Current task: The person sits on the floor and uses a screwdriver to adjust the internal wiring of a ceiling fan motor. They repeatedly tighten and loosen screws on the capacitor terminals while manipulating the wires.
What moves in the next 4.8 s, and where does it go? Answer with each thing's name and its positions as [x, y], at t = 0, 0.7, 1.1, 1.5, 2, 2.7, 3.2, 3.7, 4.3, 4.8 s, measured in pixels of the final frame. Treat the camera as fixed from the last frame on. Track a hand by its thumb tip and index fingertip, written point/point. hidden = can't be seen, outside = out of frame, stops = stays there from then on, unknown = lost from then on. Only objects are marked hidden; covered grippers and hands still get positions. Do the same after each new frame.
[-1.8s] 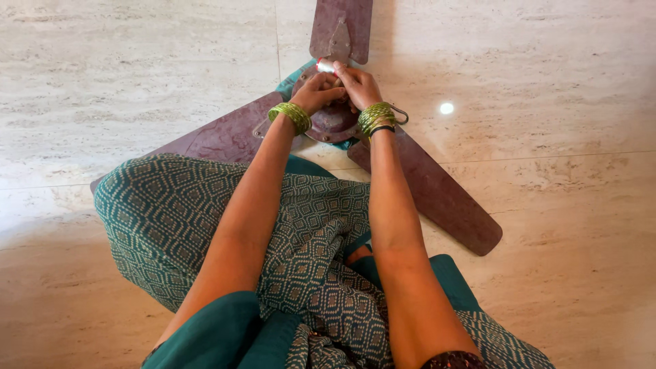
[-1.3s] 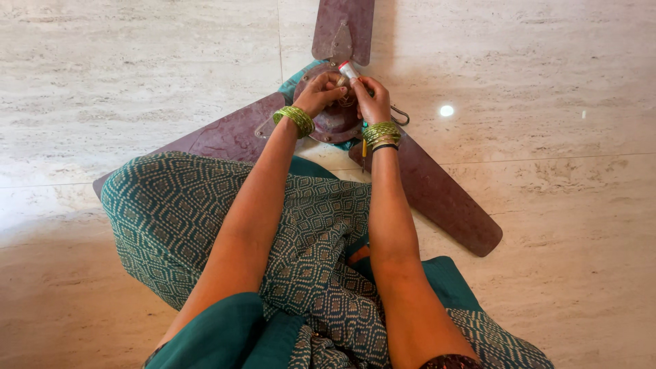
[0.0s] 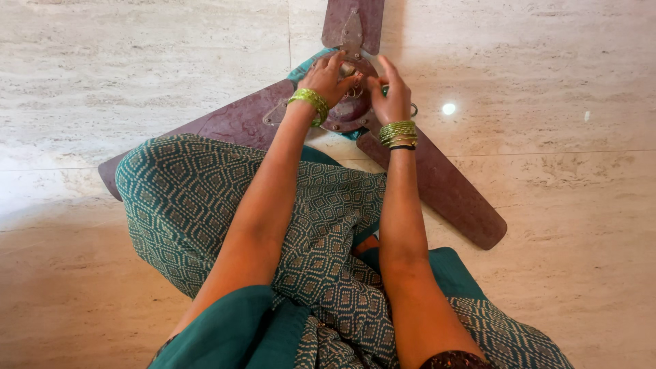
green-handled screwdriver: [385, 91] [402, 87] [397, 65] [406, 56] [401, 55] [407, 56] [410, 57] [421, 60] [374, 83] [371, 82]
left hand: [358, 78]/[343, 50] [367, 115]/[372, 113] [358, 101]/[344, 84] [345, 116]/[334, 85] [346, 119]/[341, 78] [345, 117]/[344, 73] [349, 105]/[339, 75] [352, 90]/[339, 80] stops
right hand: [370, 78]/[381, 55] [460, 31]/[457, 12] [400, 53]/[410, 37] [414, 46]/[429, 34] [403, 45]/[417, 32] [409, 47]/[423, 35] [409, 47]/[423, 35] [416, 51]/[430, 39] [355, 75]/[365, 90] [353, 74]/[362, 90]

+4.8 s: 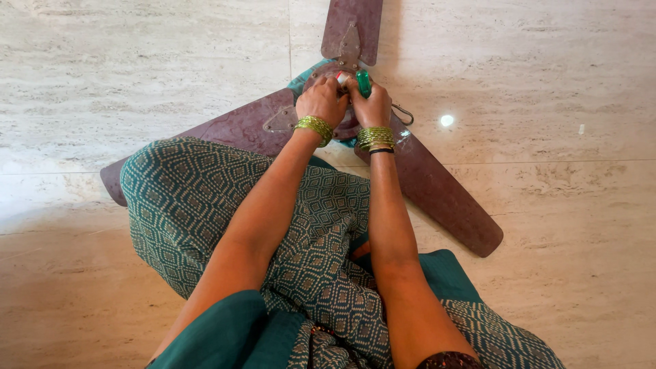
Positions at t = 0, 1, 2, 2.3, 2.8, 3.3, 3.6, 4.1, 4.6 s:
right hand: [347, 80]/[357, 96] [350, 80]/[358, 95] [346, 86]/[352, 94] [347, 85]/[354, 95] [358, 81]/[358, 82] [366, 90]/[361, 84] [364, 90]/[362, 85] [360, 93]/[355, 79] [358, 91]/[353, 76]

